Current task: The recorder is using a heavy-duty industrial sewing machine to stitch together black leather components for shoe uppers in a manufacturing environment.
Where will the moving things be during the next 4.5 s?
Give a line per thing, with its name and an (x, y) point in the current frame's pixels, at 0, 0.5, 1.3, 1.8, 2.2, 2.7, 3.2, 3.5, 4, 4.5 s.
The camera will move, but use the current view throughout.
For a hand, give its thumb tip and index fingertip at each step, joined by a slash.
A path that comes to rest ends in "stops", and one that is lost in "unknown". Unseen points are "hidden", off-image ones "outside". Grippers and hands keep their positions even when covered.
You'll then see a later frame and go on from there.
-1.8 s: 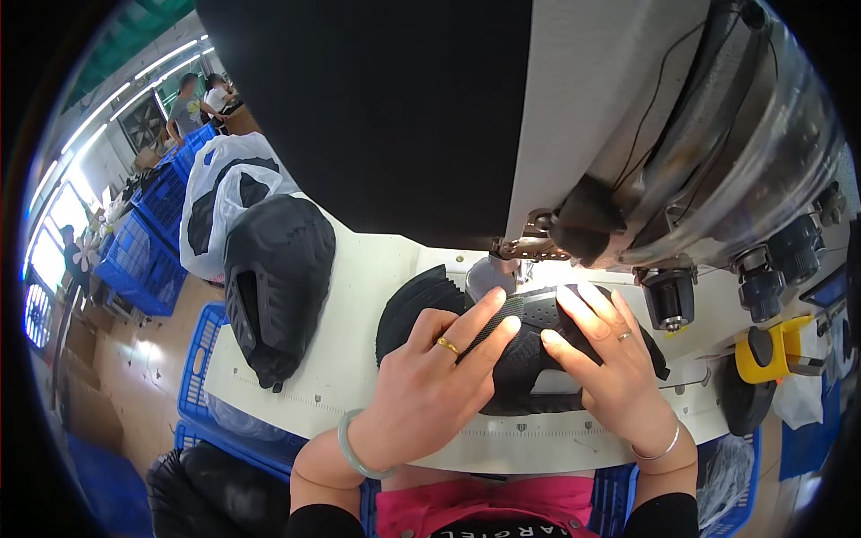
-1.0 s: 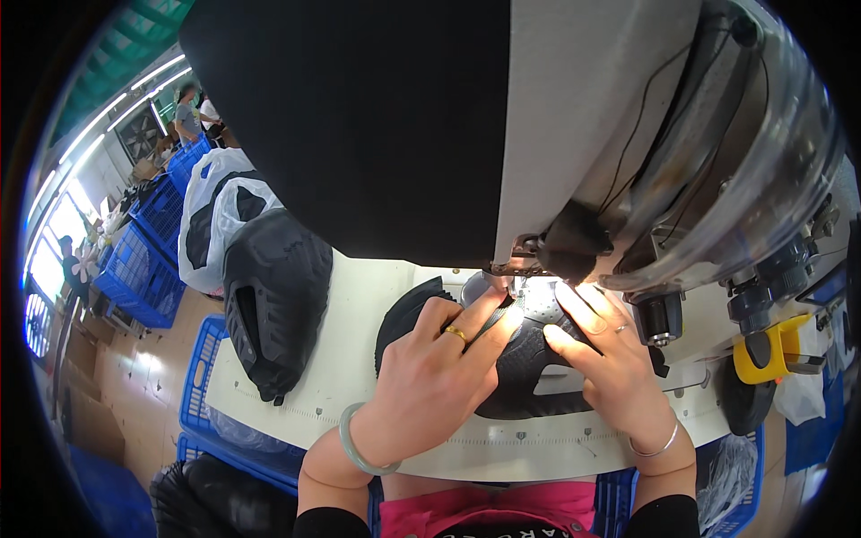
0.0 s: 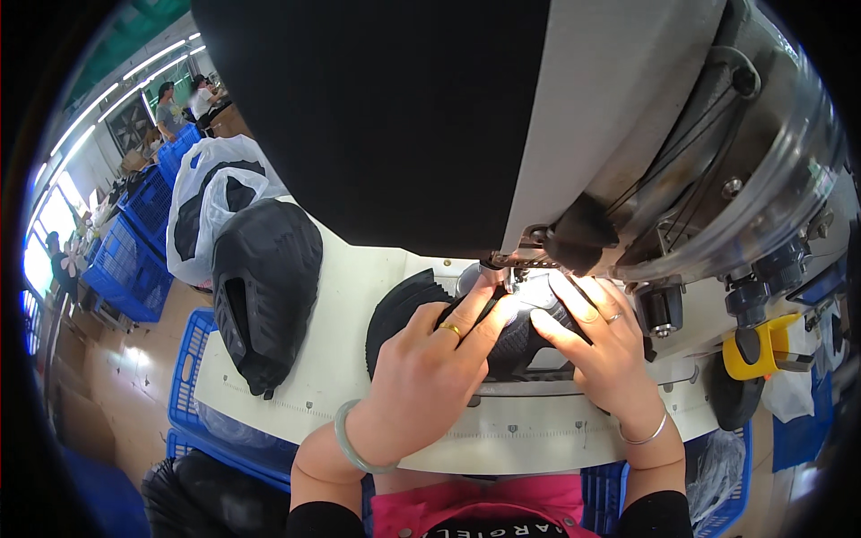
curved black textured strip: hidden (428, 420) (497, 295) (436, 420) (439, 419) (449, 419) (472, 387) (456, 321) (487, 380) (495, 384)
left hand: (466, 354)/(499, 308) (464, 357)/(501, 319) (463, 342)/(496, 302) (461, 339)/(489, 302) (463, 353)/(490, 315) (464, 344)/(494, 306) (441, 386)/(497, 309) (454, 337)/(494, 301) (447, 345)/(492, 315) (450, 343)/(492, 315)
right hand: (563, 338)/(537, 315) (560, 341)/(536, 314) (572, 322)/(547, 299) (561, 322)/(540, 306) (567, 308)/(541, 293) (574, 296)/(540, 279) (522, 355)/(532, 308) (526, 344)/(528, 302) (527, 350)/(534, 292) (537, 338)/(536, 294)

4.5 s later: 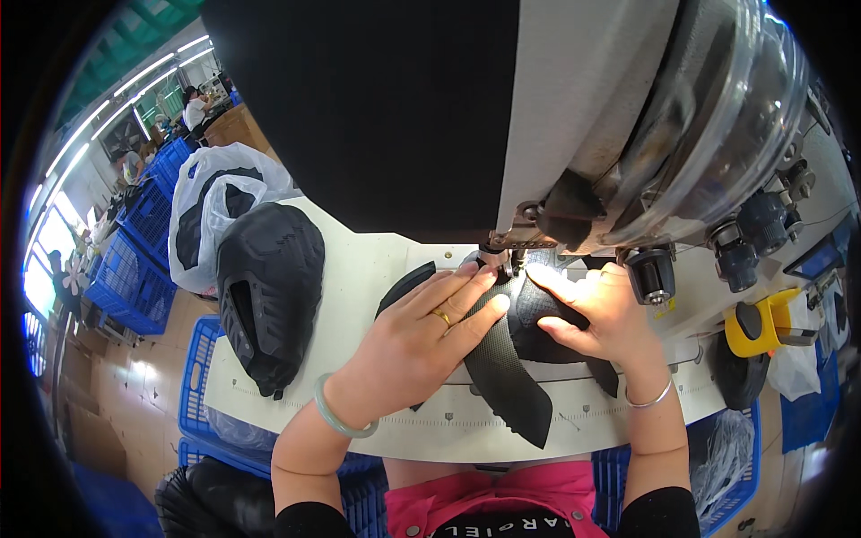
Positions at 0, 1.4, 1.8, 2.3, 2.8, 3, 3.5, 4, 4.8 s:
black shoe upper: (549, 309) (550, 279) (548, 281) (554, 281) (554, 305) (554, 283) (548, 278) stops
curved black textured strip: (500, 370) (545, 339) (540, 357) (547, 338) (517, 266) (546, 319) (544, 336) stops
left hand: (454, 333)/(494, 302) (486, 327)/(508, 297) (486, 341)/(505, 314) (492, 326)/(511, 295) (484, 300)/(493, 279) (493, 316)/(503, 291) (484, 332)/(502, 297) (482, 323)/(505, 296) (485, 336)/(500, 303)
right hand: (541, 324)/(537, 280) (562, 345)/(537, 330) (536, 352)/(537, 327) (542, 326)/(543, 313) (557, 331)/(525, 309) (550, 333)/(523, 313) (543, 341)/(527, 302) (544, 334)/(529, 300) (549, 342)/(532, 301)

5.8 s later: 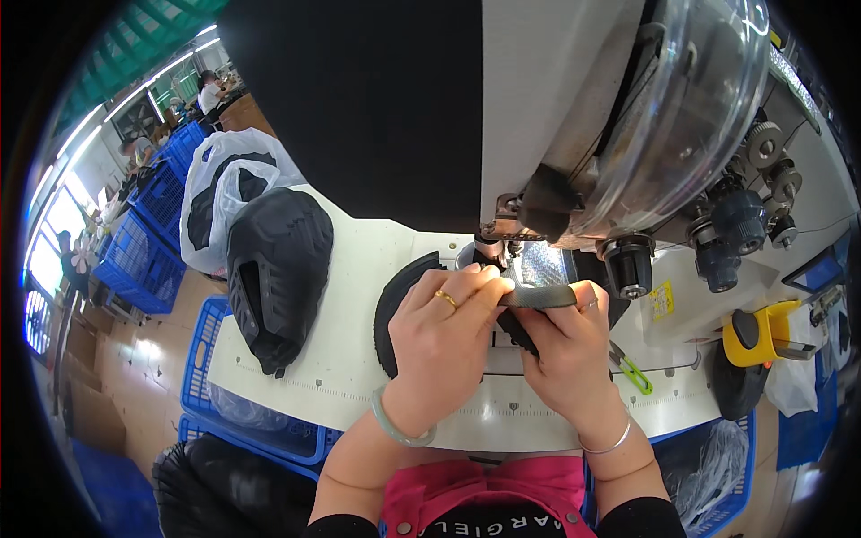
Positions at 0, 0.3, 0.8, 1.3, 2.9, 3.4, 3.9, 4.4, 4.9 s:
curved black textured strip: (535, 296) (525, 325) (526, 323) (509, 255) (525, 284) (519, 325) (516, 315) (510, 263) (515, 319)
left hand: (488, 306)/(503, 280) (474, 323)/(499, 297) (473, 320)/(498, 293) (485, 277)/(486, 262) (491, 288)/(495, 269) (477, 325)/(494, 301) (477, 312)/(496, 288) (491, 282)/(500, 265) (474, 318)/(498, 296)
right hand: (530, 336)/(513, 303) (530, 344)/(521, 303) (532, 342)/(521, 300) (518, 333)/(503, 304) (519, 334)/(503, 309) (530, 346)/(519, 329) (529, 337)/(517, 321) (516, 323)/(501, 304) (529, 335)/(513, 328)

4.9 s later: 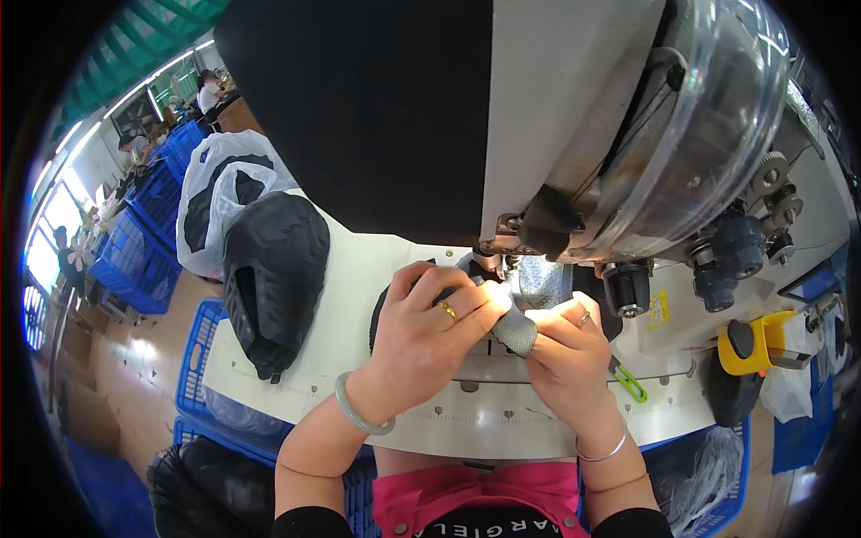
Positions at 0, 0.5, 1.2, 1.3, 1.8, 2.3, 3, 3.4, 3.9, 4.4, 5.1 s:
black shoe upper: (546, 285) (549, 283) (553, 313) (550, 313) (552, 313) (555, 309) (557, 314) (559, 311) (568, 309) (572, 309) (577, 310)
curved black textured strip: (514, 328) (513, 319) (518, 297) (514, 312) (514, 322) (513, 319) (509, 306) (509, 307) (507, 297) (501, 277) (508, 287)
left hand: (473, 326)/(497, 305) (476, 319)/(499, 293) (482, 310)/(496, 289) (477, 318)/(496, 296) (476, 324)/(499, 297) (476, 333)/(500, 303) (478, 323)/(500, 297) (472, 325)/(499, 297) (472, 320)/(497, 290) (480, 299)/(493, 278) (469, 313)/(493, 291)
right hand: (527, 344)/(511, 337) (523, 343)/(513, 331) (538, 321)/(547, 307) (539, 322)/(547, 306) (539, 321)/(539, 293) (533, 323)/(530, 282) (535, 323)/(529, 279) (534, 322)/(530, 279) (525, 321)/(529, 275) (521, 329)/(523, 283) (519, 323)/(528, 277)

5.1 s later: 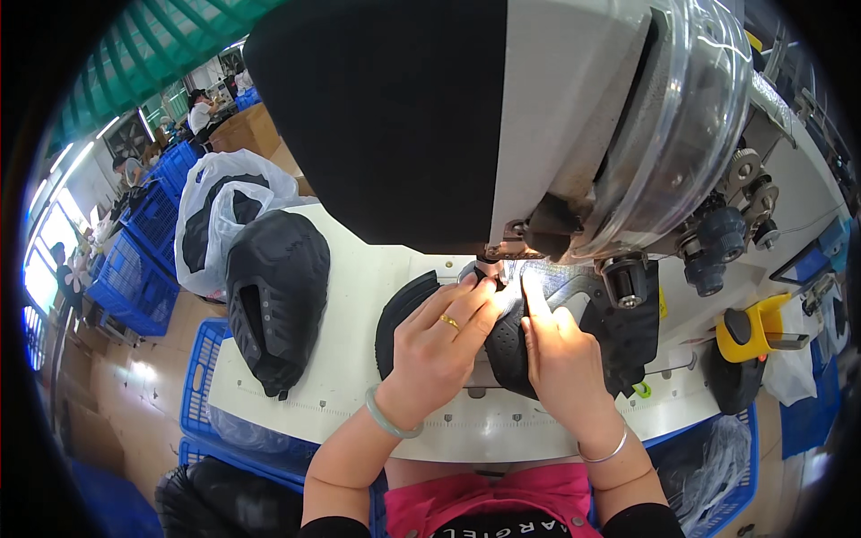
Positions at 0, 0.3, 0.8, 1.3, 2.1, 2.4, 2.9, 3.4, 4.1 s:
black shoe upper: (576, 312) (576, 305) (571, 311) (569, 310) (541, 334) (540, 327) (532, 305) (530, 294) (517, 293)
left hand: (472, 321)/(495, 299) (474, 313)/(494, 296) (479, 305)/(493, 295) (474, 304)/(491, 293) (488, 302)/(492, 289) (491, 305)/(498, 294) (491, 302)/(489, 291) (492, 313)/(500, 292) (480, 334)/(496, 298)
right hand: (521, 328)/(526, 283) (519, 323)/(529, 276) (520, 322)/(525, 279) (515, 319)/(523, 305) (531, 306)/(527, 276) (537, 294)/(533, 273) (523, 323)/(528, 288) (547, 321)/(523, 309) (552, 304)/(530, 296)

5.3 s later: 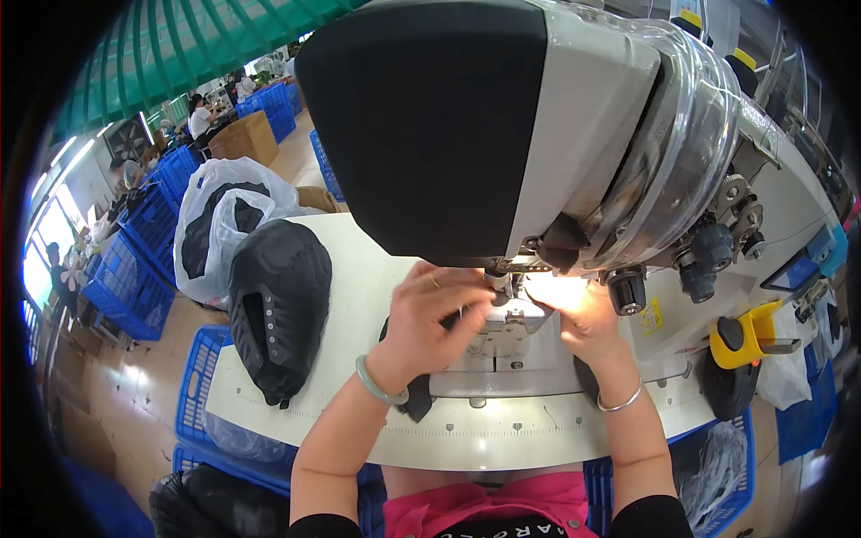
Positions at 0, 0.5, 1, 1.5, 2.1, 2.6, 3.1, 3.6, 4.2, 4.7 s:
black shoe upper: (504, 285) (328, 142) (446, 431) (470, 440) (474, 441) (477, 441) (478, 443) (470, 446) (461, 445) (432, 416)
left hand: (478, 307)/(481, 287) (333, 153)/(339, 142) (451, 364)/(433, 378) (468, 359)/(488, 362) (454, 370)/(472, 361) (475, 402)/(487, 390) (448, 390)/(475, 377) (433, 385)/(451, 378) (425, 378)/(439, 370) (383, 412)/(376, 361)
right hand: (566, 309)/(532, 290) (563, 300)/(556, 279) (481, 369)/(452, 370) (507, 339)/(484, 372) (496, 346)/(482, 377) (494, 354)/(477, 376) (496, 355)/(478, 377) (489, 369)/(508, 395) (480, 364)/(493, 393) (482, 344)/(467, 339)

